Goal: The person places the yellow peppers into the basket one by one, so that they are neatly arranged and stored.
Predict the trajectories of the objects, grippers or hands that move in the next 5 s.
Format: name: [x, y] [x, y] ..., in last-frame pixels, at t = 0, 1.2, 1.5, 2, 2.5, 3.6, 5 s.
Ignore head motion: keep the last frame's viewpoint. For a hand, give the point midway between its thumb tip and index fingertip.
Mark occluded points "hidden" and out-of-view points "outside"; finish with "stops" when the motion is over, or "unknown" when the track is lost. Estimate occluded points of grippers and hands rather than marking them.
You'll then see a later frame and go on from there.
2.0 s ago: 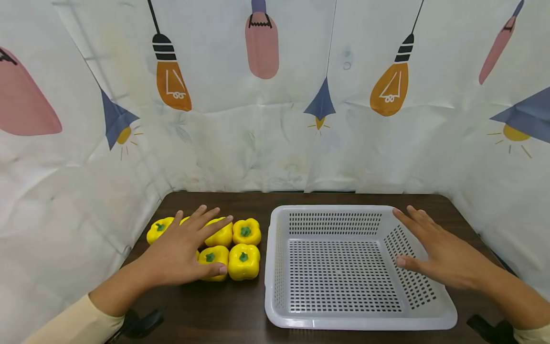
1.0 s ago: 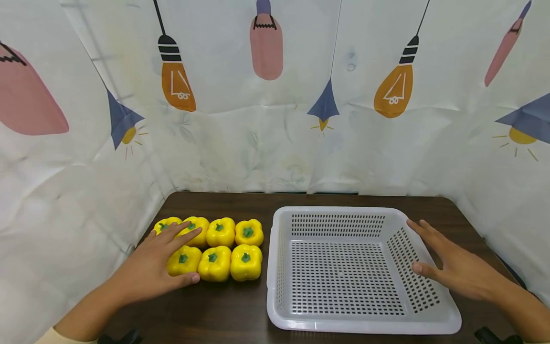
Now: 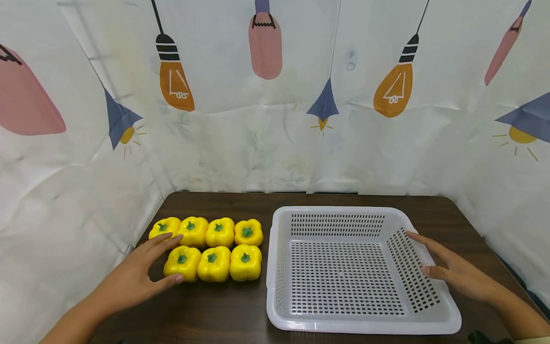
yellow bell pepper: [183, 263] [183, 263] [183, 263] [183, 263] [182, 259] [191, 236] [228, 222]
left hand: [171, 260] [167, 263] [168, 263] [168, 262] [164, 258] [172, 234] [212, 222]

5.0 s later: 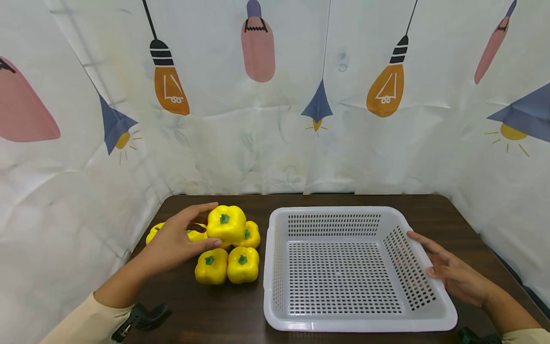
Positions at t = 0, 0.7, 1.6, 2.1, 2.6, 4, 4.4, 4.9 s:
yellow bell pepper: [226, 225] [245, 224] [265, 221] [276, 221] [288, 222] [312, 211] [322, 212] [331, 214]
left hand: [209, 224] [229, 223] [249, 220] [262, 220] [274, 220] [299, 211] [310, 211] [321, 213]

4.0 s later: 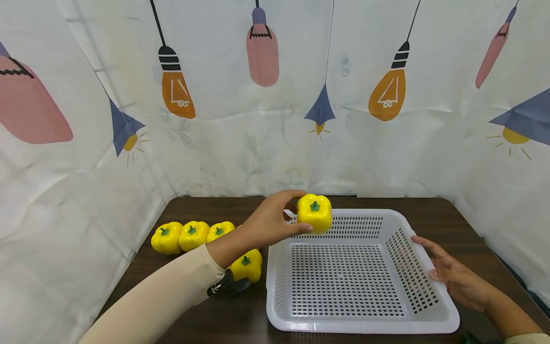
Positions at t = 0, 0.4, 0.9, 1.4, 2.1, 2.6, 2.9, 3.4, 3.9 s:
yellow bell pepper: [315, 213] [324, 214] [334, 216] [343, 220] [353, 223] [357, 227] [360, 229] [365, 236] [367, 236]
left hand: [302, 212] [313, 213] [323, 215] [333, 219] [345, 223] [349, 227] [352, 229] [357, 238] [360, 237]

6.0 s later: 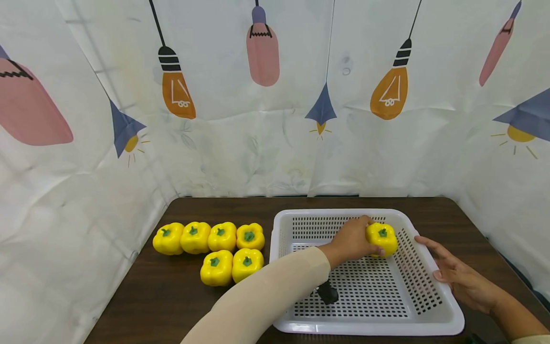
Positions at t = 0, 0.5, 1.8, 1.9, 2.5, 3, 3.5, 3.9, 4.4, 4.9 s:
left hand: [373, 241] [371, 240] [338, 213] [328, 209] [287, 211] [253, 223] [233, 238] [216, 247] [203, 256] [199, 265]

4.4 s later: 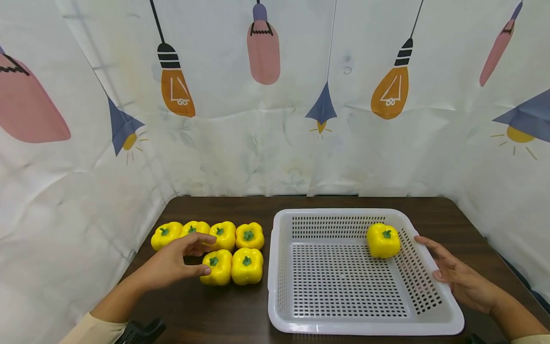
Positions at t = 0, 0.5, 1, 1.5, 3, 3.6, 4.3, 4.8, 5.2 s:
yellow bell pepper: [217, 267] [217, 267] [216, 268] [214, 266] [237, 233] [254, 230] [283, 233] [303, 237] [317, 239]
left hand: [202, 256] [199, 265] [200, 270] [197, 267] [219, 234] [236, 231] [267, 234] [287, 238] [302, 241]

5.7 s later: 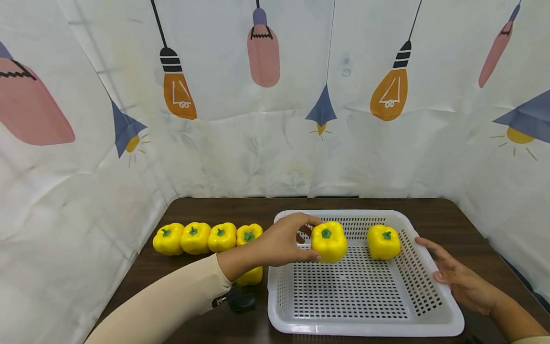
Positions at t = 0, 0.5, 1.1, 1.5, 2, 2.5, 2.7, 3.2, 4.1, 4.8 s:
yellow bell pepper: [329, 242] [342, 239] [358, 243] [365, 249] [374, 252] [380, 258] [381, 260] [385, 264] [392, 266] [397, 272]
left hand: [315, 243] [328, 242] [344, 245] [352, 253] [361, 256] [368, 260] [370, 263] [374, 267] [382, 272] [382, 273]

